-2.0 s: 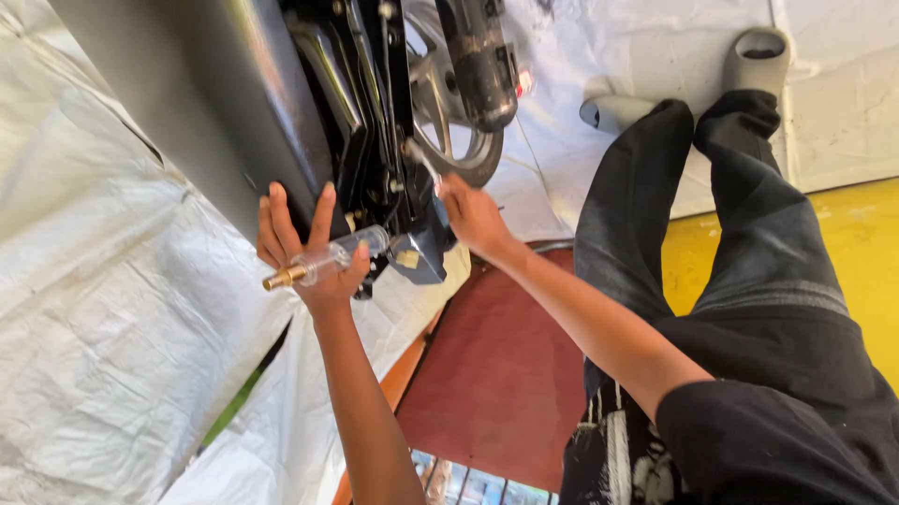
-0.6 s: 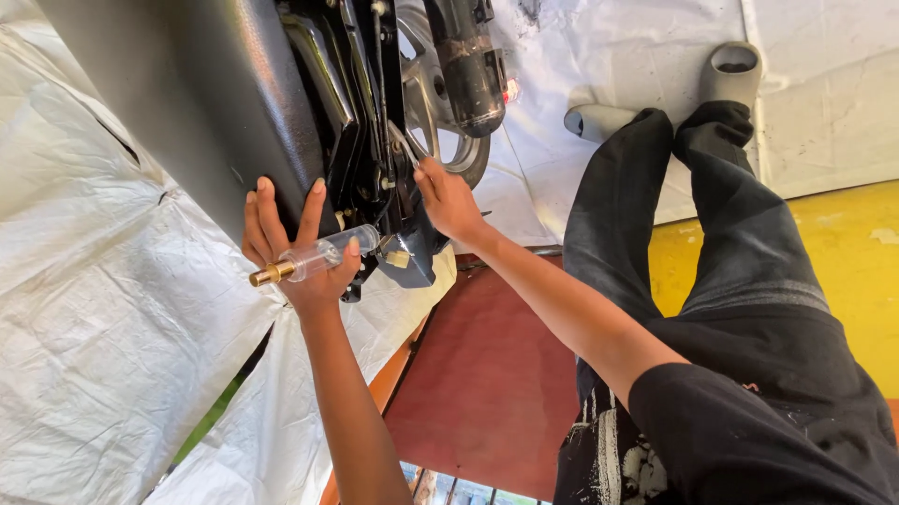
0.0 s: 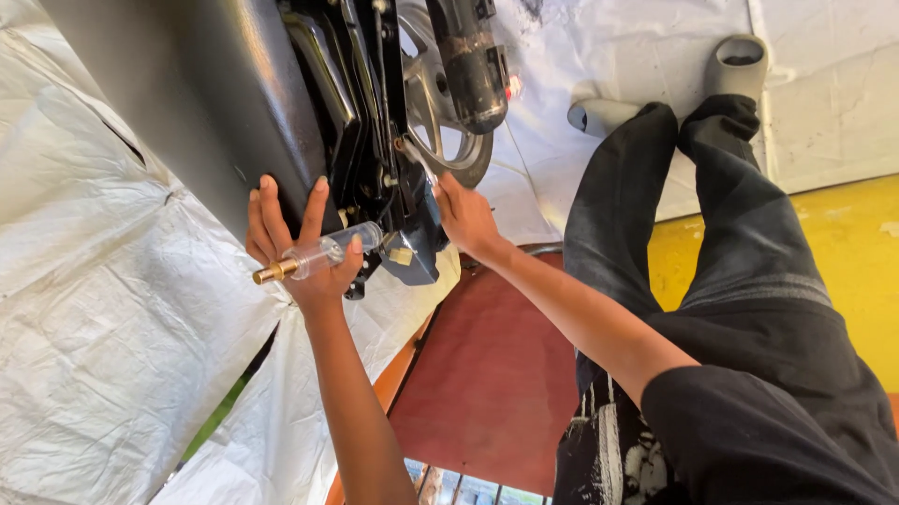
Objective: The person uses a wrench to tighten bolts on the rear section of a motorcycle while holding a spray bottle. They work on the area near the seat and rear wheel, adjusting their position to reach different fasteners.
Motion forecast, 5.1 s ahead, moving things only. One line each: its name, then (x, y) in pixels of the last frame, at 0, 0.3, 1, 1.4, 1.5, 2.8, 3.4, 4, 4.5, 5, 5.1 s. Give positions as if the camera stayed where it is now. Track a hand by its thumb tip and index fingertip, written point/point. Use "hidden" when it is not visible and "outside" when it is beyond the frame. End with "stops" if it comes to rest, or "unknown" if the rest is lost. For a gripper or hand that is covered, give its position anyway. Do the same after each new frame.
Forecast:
small white toothbrush: (423, 164) (423, 184) (419, 167) (419, 158) (417, 158) (418, 153) (424, 170) (422, 163) (411, 145) (418, 177) (414, 155)
right hand: (437, 187)/(441, 197) (435, 205)/(438, 212) (427, 193)/(432, 206) (427, 184)/(434, 195) (425, 180)/(432, 191) (429, 172)/(430, 178) (437, 190)/(440, 199) (433, 188)/(432, 193) (421, 169)/(424, 179) (424, 205)/(426, 217) (420, 186)/(422, 198)

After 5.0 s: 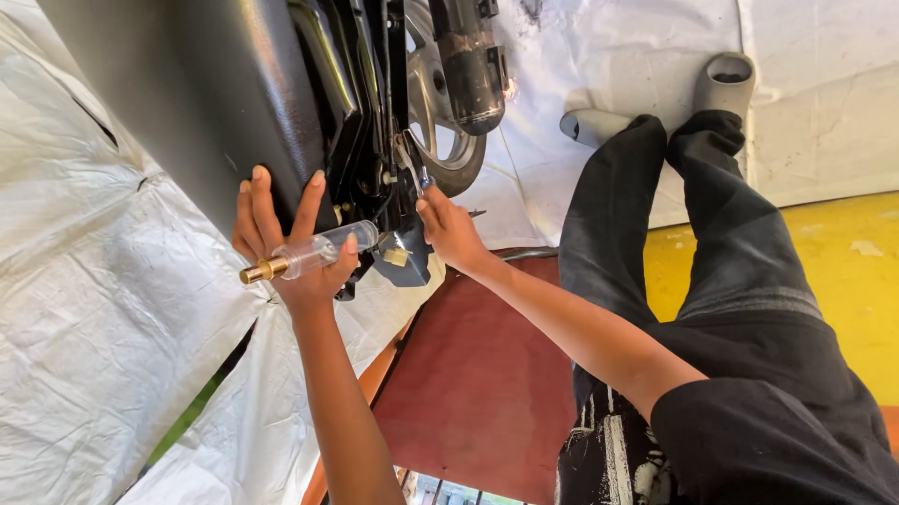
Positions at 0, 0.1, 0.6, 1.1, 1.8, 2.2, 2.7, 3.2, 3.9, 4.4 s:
small white toothbrush: (413, 175) (409, 154) (412, 149) (416, 158) (416, 169) (414, 153) (408, 144) (412, 160) (412, 147) (405, 133)
right hand: (418, 204)/(420, 216) (415, 185)/(417, 197) (418, 178)/(418, 191) (425, 187)/(430, 196) (426, 192)/(430, 194) (426, 178)/(431, 187) (418, 171)/(423, 177) (422, 187)/(426, 193) (420, 174)/(425, 186) (411, 156)/(411, 166)

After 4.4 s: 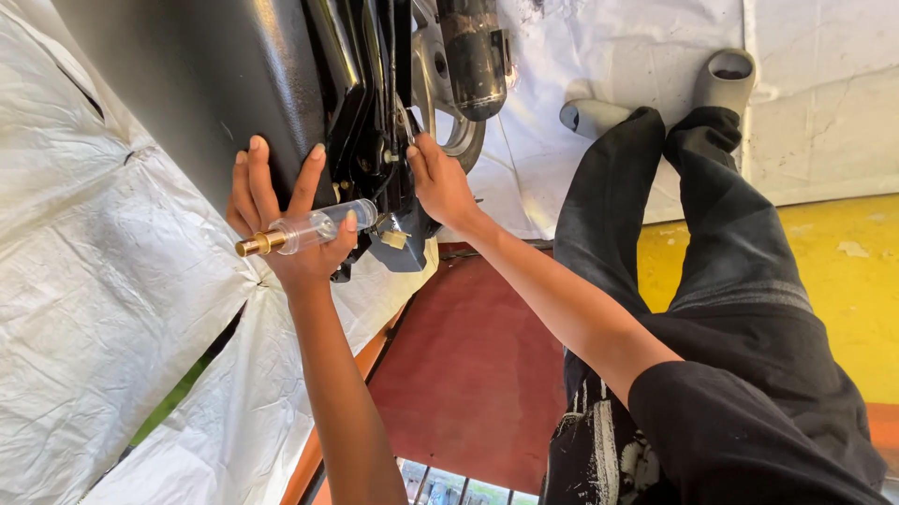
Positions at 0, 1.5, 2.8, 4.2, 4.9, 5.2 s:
small white toothbrush: (407, 126) (406, 142) (420, 144) (422, 147) (430, 143) (420, 149)
right hand: (412, 149)/(412, 160) (410, 170)/(413, 184) (426, 170)/(431, 180) (435, 175)/(438, 178) (433, 168)/(438, 172) (432, 182)/(433, 177)

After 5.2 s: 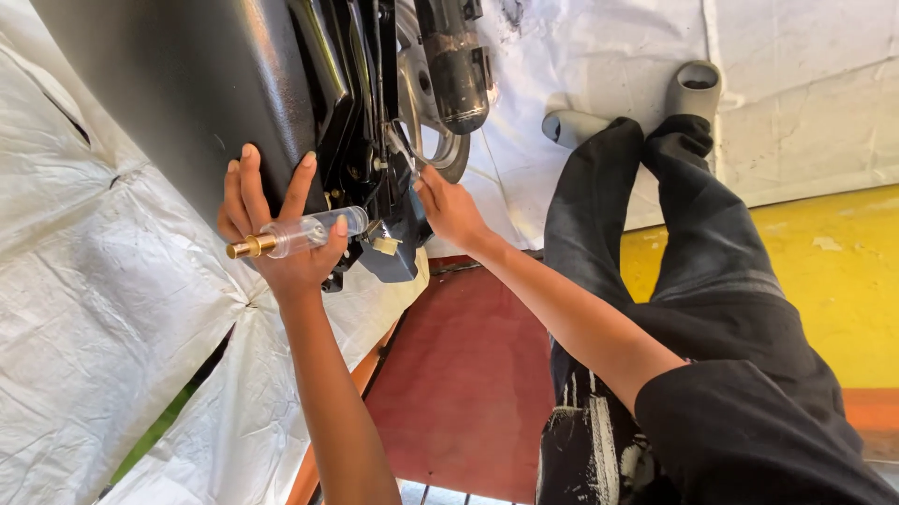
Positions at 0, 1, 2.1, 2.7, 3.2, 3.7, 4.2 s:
clear spray bottle with gold nozzle: (301, 234) (345, 278) (369, 304) (364, 308) hidden hidden hidden
small white toothbrush: (405, 154) outside outside outside outside outside outside
left hand: (354, 217)/(319, 153) (379, 279)/(343, 275) (391, 296)/(309, 306) (373, 297)/(305, 286) (356, 196)/(304, 180) (324, 194)/(266, 184) (315, 173)/(266, 156)
right hand: (417, 185)/(418, 181) outside outside outside outside outside outside

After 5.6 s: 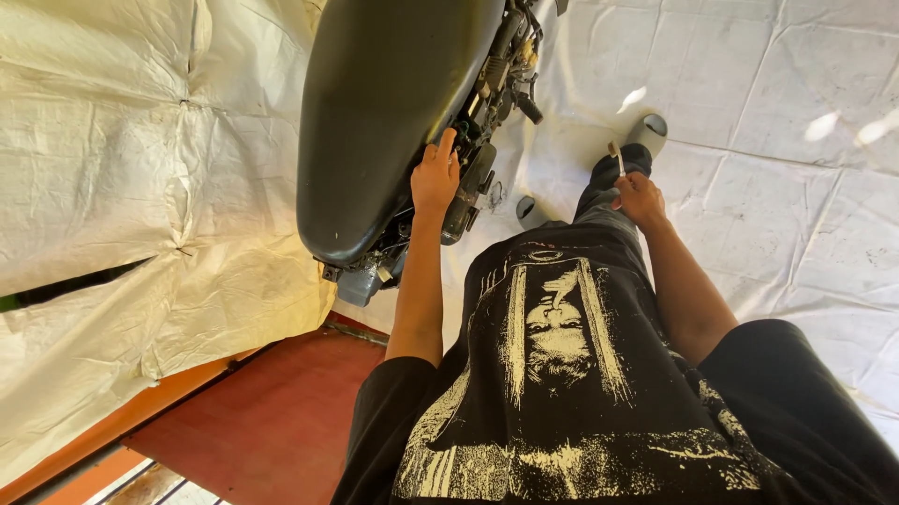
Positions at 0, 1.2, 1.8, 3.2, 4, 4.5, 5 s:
small white toothbrush: (620, 161) (484, 139) (493, 124) (493, 129) (487, 123) (490, 139) (485, 130)
left hand: (450, 152)/(451, 129) (407, 123)/(388, 118) (401, 135)/(391, 130) (399, 116)/(388, 119) (402, 108)/(391, 117) stops
right hand: (617, 180)/(615, 187) (475, 150)/(465, 159) (483, 140)/(476, 150) (485, 138)/(474, 152) (476, 138)/(466, 153) (504, 148)/(503, 151) (494, 136)/(493, 139)

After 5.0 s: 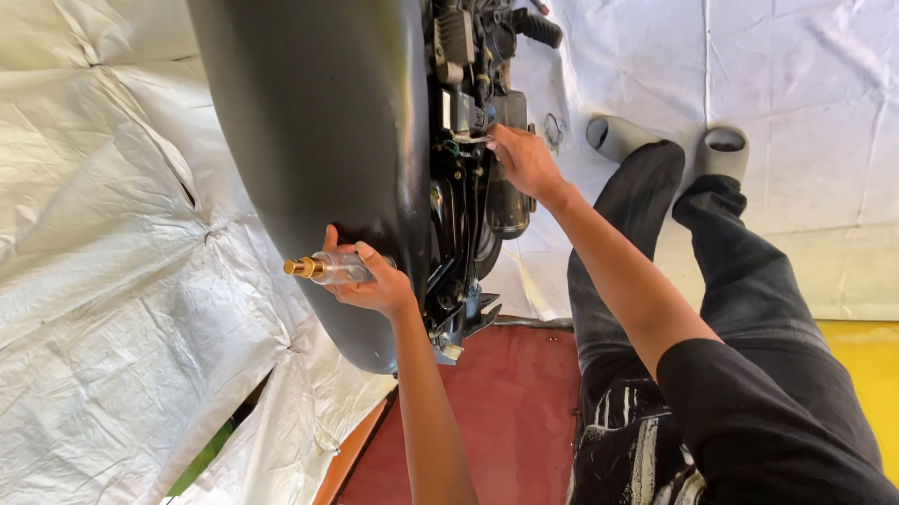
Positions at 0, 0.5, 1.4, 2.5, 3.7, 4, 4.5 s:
small white toothbrush: (473, 139) (481, 143) (466, 139) (474, 118) (456, 110) (459, 141) (457, 109)
right hand: (488, 141)/(490, 143) (497, 149)/(495, 151) (487, 142)/(488, 145) (492, 122)/(496, 127) (468, 139)/(467, 160) (469, 171)/(467, 193) (460, 141)/(459, 163)

